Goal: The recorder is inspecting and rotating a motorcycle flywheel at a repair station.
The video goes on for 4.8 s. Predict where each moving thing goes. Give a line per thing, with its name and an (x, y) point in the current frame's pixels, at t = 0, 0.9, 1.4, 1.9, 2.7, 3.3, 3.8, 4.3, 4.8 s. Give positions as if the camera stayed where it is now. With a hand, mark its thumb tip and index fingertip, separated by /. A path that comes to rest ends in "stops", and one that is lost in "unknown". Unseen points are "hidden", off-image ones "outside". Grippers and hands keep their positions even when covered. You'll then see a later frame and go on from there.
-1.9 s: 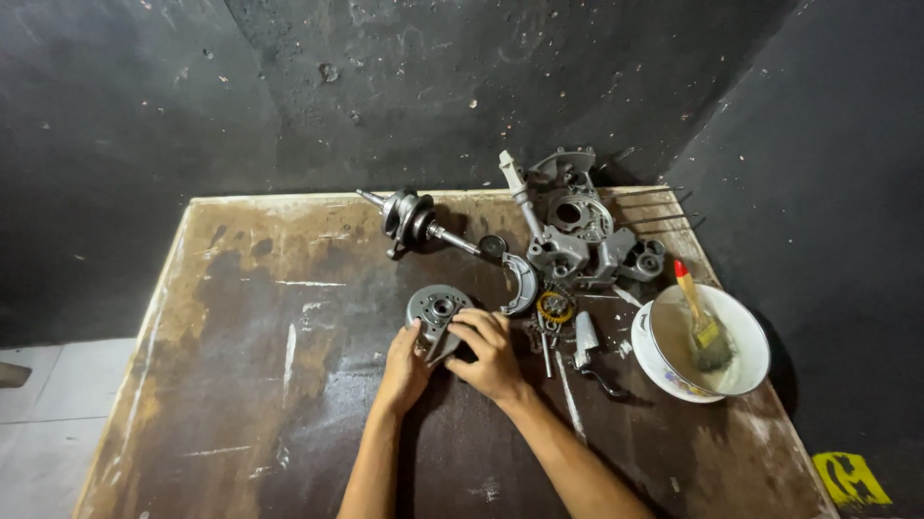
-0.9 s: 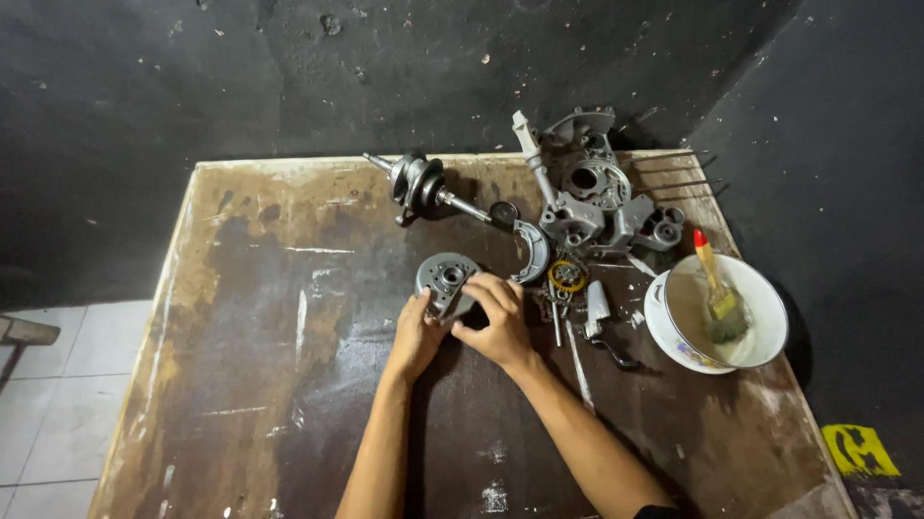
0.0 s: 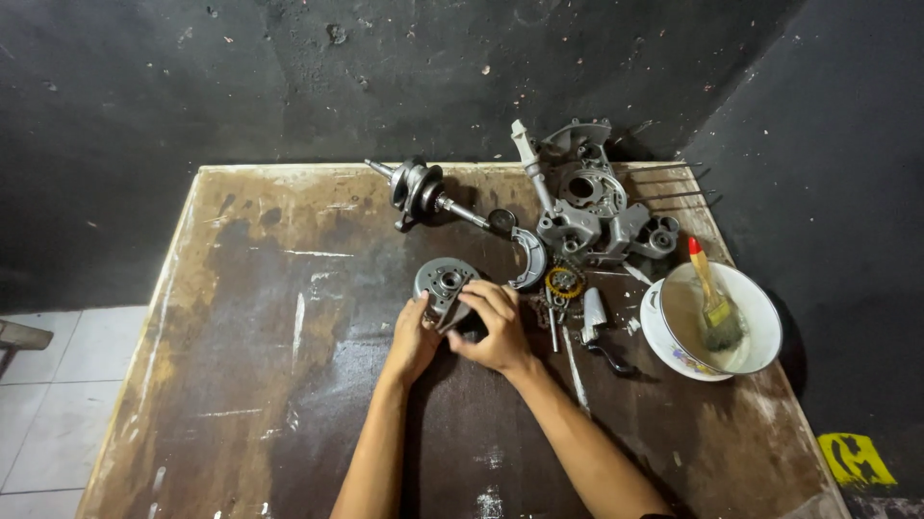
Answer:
small dark piece of sandpaper: (455, 311) (457, 304) (464, 286) (459, 300) (461, 300) (456, 305) (469, 287) (453, 306) (452, 306)
right hand: (453, 331)/(463, 297) (455, 323)/(460, 301) (458, 310)/(473, 282) (455, 319)/(462, 295) (459, 316)/(466, 292) (458, 319)/(464, 298) (464, 305)/(479, 280) (459, 319)/(461, 299) (457, 318)/(461, 299)

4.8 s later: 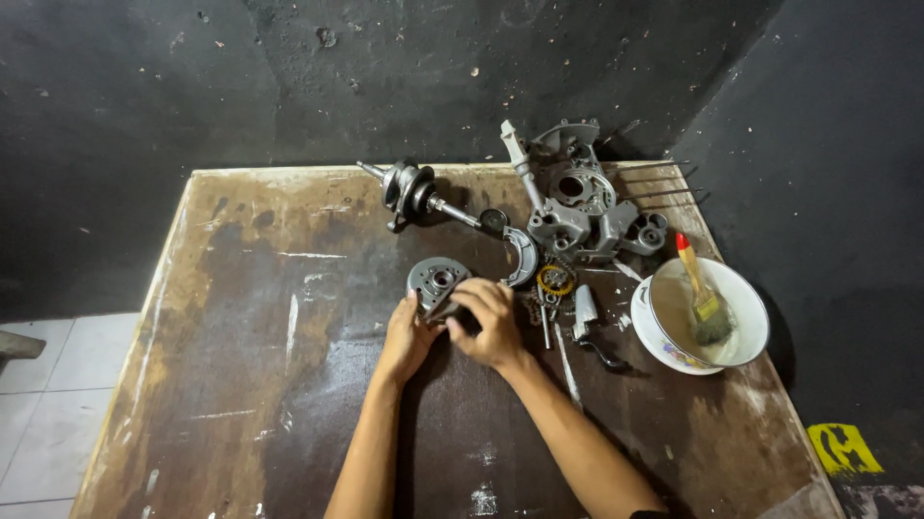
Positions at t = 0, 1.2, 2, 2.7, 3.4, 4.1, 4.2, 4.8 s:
small dark piece of sandpaper: (445, 307) (456, 289) (447, 307) (443, 310) (456, 293) (456, 298) (445, 308) (448, 308)
right hand: (450, 319)/(454, 299) (460, 302)/(466, 286) (451, 322)/(454, 299) (446, 321)/(452, 300) (453, 309)/(462, 286) (451, 313)/(459, 289) (445, 323)/(454, 297) (440, 328)/(454, 295)

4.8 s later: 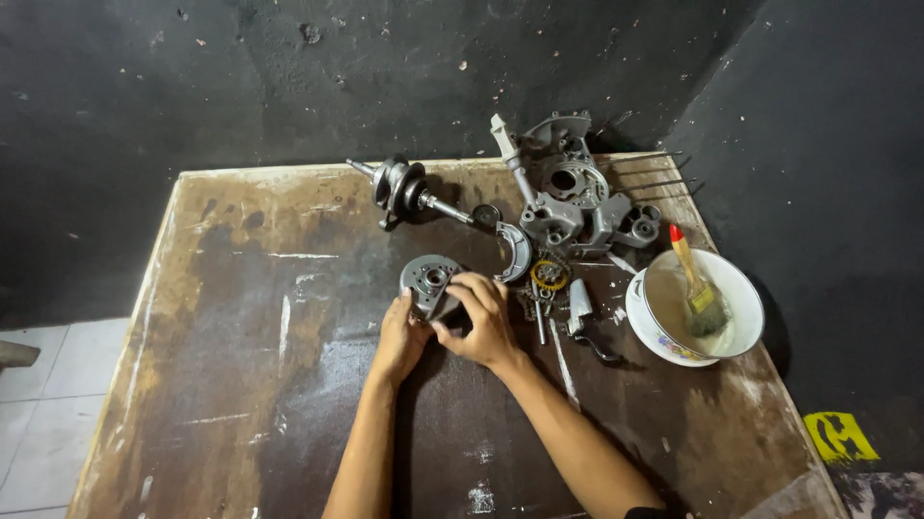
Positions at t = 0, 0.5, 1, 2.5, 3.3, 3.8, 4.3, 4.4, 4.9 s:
right hand: (436, 325)/(449, 291) (447, 304)/(459, 279) (442, 317)/(450, 288) (440, 321)/(449, 297) (449, 307)/(458, 283) (439, 318)/(451, 290) stops

